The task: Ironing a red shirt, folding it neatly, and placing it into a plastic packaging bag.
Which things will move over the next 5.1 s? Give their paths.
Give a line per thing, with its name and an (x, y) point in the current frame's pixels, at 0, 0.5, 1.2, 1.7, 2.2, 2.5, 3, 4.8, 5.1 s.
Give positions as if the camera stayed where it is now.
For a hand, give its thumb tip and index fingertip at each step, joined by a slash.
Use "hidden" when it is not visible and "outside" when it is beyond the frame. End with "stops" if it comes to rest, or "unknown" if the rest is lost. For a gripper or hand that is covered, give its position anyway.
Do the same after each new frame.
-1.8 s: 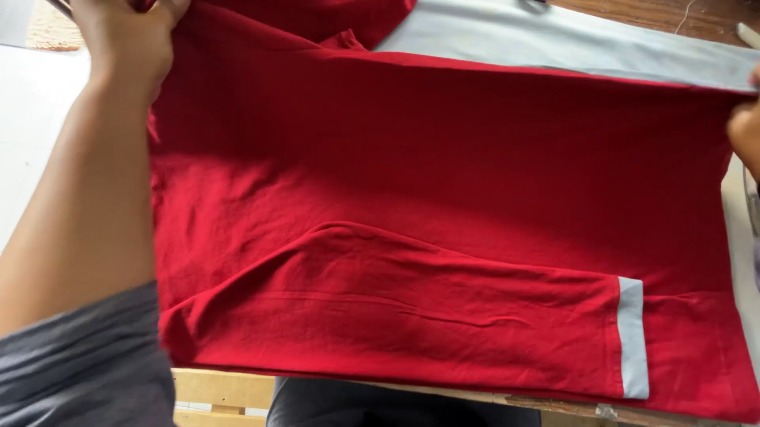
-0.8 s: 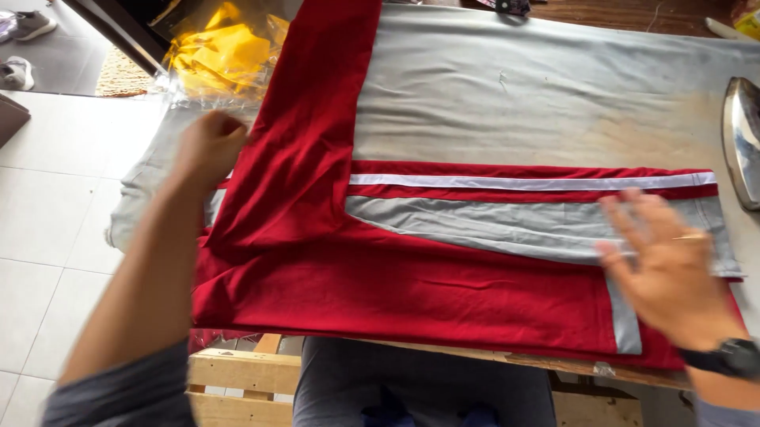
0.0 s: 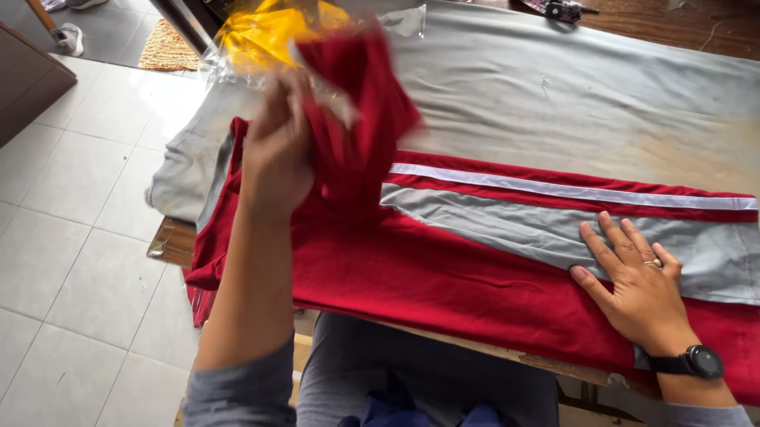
red long-sleeved shirt with grey panels: (439, 255) (424, 252) (436, 256) (430, 250) (426, 253) (426, 253) (422, 247) (407, 249) (407, 249)
grey clothes iron: outside outside outside outside outside outside outside (683, 130) (367, 175)
left hand: (307, 96)/(308, 114) (227, 215)/(226, 215) (243, 127)/(232, 120) (253, 122)/(238, 122) (250, 124)/(246, 117) (251, 136)/(241, 114) (242, 147)/(249, 123) (258, 142)/(262, 130) (259, 153)/(256, 124)
right hand: (577, 273)/(580, 228) (576, 270)/(579, 228) (572, 278)/(581, 230) (743, 204)/(759, 214) (757, 204)/outside (732, 219)/(730, 195) (721, 229)/(730, 201) (693, 112)/(743, 98) (398, 187)/(435, 160)

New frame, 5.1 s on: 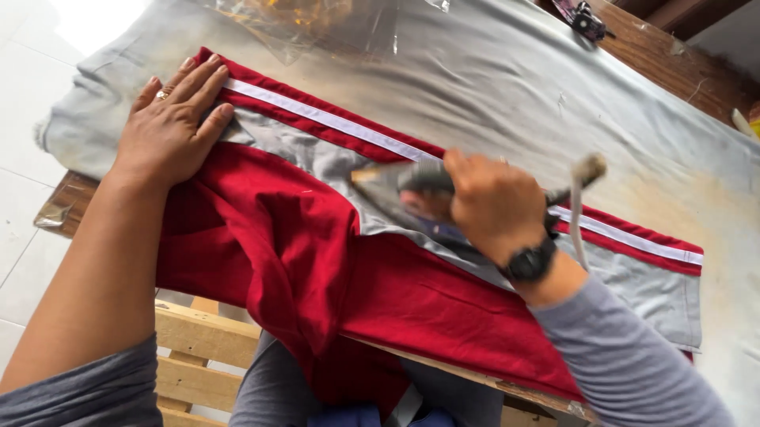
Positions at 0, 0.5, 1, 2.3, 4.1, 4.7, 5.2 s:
grey clothes iron: (433, 202) (363, 145) (288, 110) (512, 245) (683, 272) (640, 236) (547, 196)
left hand: (226, 106)/(224, 65) (186, 110)/(219, 60) (168, 109)/(174, 22) (185, 100)/(207, 47) (184, 99)/(189, 41) stops
right hand: (410, 191)/(455, 167) (335, 149)/(385, 119) (254, 112)/(307, 78) (488, 245)/(536, 228) (631, 266)/(687, 252) (593, 221)/(654, 217) (484, 181)/(544, 165)

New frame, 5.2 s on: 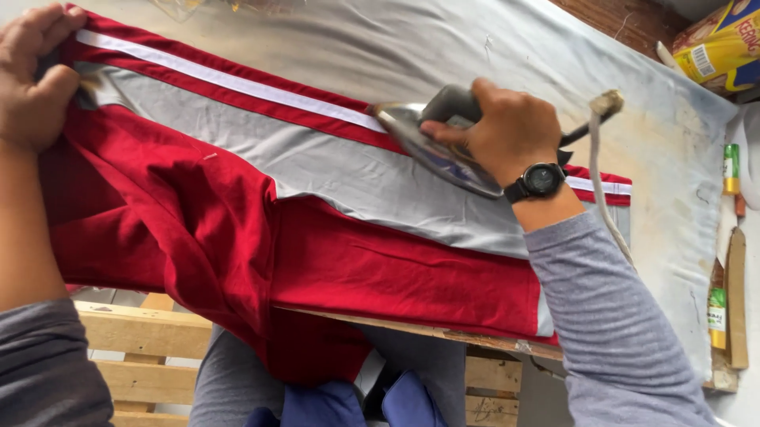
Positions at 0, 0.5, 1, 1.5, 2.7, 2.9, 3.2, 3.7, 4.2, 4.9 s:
red long-sleeved shirt with grey panels: (321, 213) (321, 213) (321, 213) (321, 213) (321, 213) (321, 213) (321, 213) (367, 208) (363, 261) (395, 233)
grey clothes iron: (457, 142) (316, 154) (201, 56) (332, 158) (687, 204) (675, 202) stops
left hand: (70, 77)/(67, 15) (73, 75)/(70, 9) (74, 77)/(70, 6) (76, 77)/(76, 10) (83, 81)/(87, 20) (87, 83)/(92, 22) (93, 83)/(92, 22) (105, 276)/(76, 239) (158, 301)/(160, 255) (223, 125)/(207, 130)
right hand: (419, 142)/(476, 119) (280, 152)/(335, 114) (137, 52)/(186, 5) (318, 158)/(364, 125) (683, 174)/(737, 185) unknown

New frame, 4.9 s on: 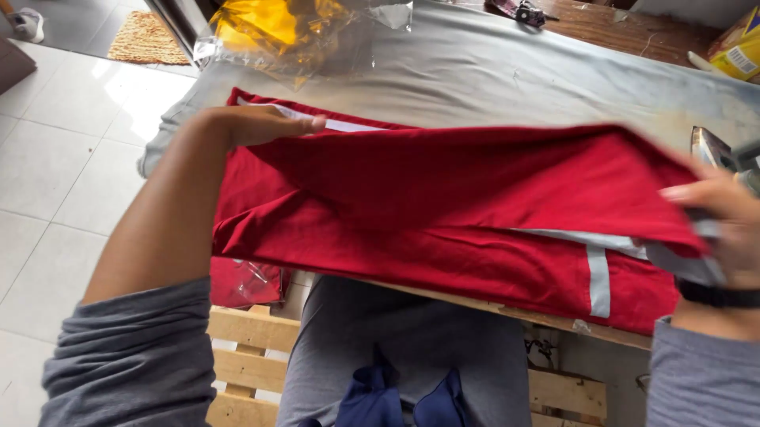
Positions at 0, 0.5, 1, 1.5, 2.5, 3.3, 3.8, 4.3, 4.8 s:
left hand: (321, 125)/(308, 142) (286, 115)/(281, 112) (288, 105)/(280, 108) (285, 105)/(266, 108) (315, 133)/(328, 108) (425, 215)/(422, 150) (348, 242)/(326, 190) (237, 236)/(230, 206) (306, 230)/(295, 195)
right hand: (660, 204)/(627, 157) (623, 208)/(645, 175) (642, 202)/(630, 180) (518, 191)/(519, 169) (462, 191)/(467, 153) (569, 187)/(597, 154) (544, 267)/(566, 217) unknown

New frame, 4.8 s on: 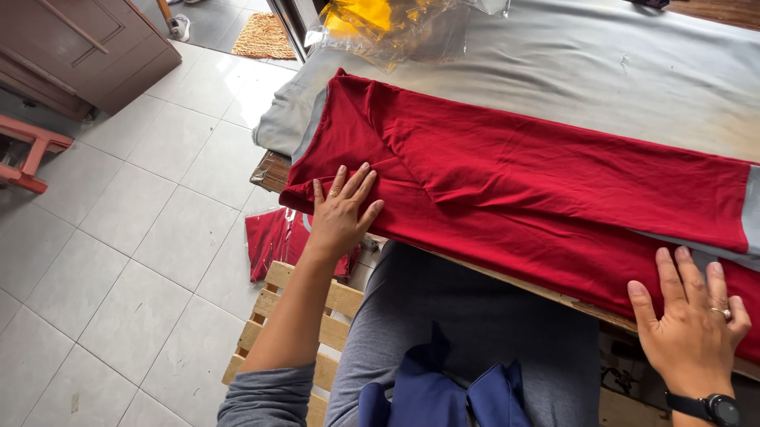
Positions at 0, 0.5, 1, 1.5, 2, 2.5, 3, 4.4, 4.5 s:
red long-sleeved shirt with grey panels: (522, 199) (522, 199) (522, 199) (522, 199) (522, 199) (522, 199) (522, 199) (448, 173) (447, 173)
left hand: (381, 203)/(374, 171) (360, 199)/(350, 164) (353, 203)/(347, 164) (388, 117)/(381, 88) (394, 110)/(358, 86) (362, 216)/(338, 193) (350, 217)/(332, 194) (582, 238)/(565, 183) (582, 245)/(574, 188)
right hand: (633, 287)/(662, 253) (637, 287)/(676, 255) (635, 288)/(672, 256) (638, 289)/(677, 258) (645, 293)/(686, 256) (646, 289)/(688, 251) (673, 301)/(727, 270) (637, 161)/(667, 131) (613, 176)/(648, 147)

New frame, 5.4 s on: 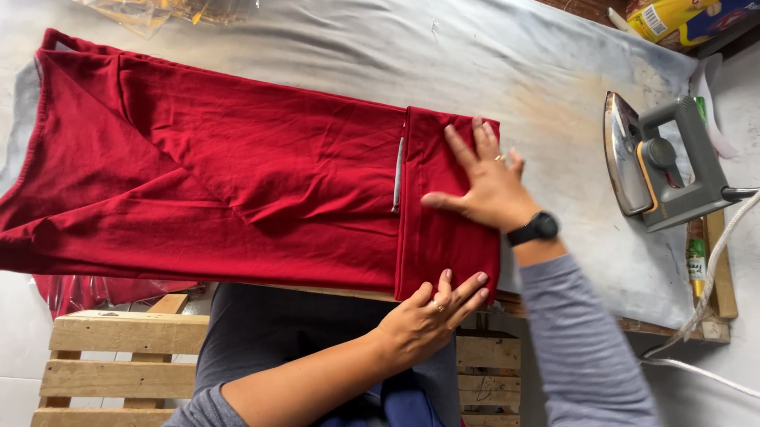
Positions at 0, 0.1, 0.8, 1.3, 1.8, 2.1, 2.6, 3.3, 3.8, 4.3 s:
red long-sleeved shirt with grey panels: (273, 184) (273, 184) (273, 184) (273, 184) (277, 197) (326, 197) (444, 210) (383, 202) (379, 206) (379, 211)
grey clothes iron: (663, 163) (663, 163) (409, 175) (542, 165) (579, 194) (579, 194) (579, 194) (579, 194) (579, 194) (584, 177)
left hand: (452, 310)/(485, 289) (448, 312)/(483, 291) (416, 313)/(423, 308) (411, 309)/(420, 301) (409, 304)/(421, 293) (391, 308)/(409, 292) (339, 239)/(357, 196) (330, 206)/(314, 163) (303, 255)/(269, 170) (296, 308)/(265, 264)
right hand: (433, 192)/(457, 124) (502, 142)/(534, 91) (383, 179)/(431, 150) (517, 121)/(569, 128) (475, 219)/(487, 169) (542, 221)/(544, 142) (538, 192)/(552, 116) (383, 172)/(395, 128) (396, 241)/(423, 178) (578, 126)/(633, 141)

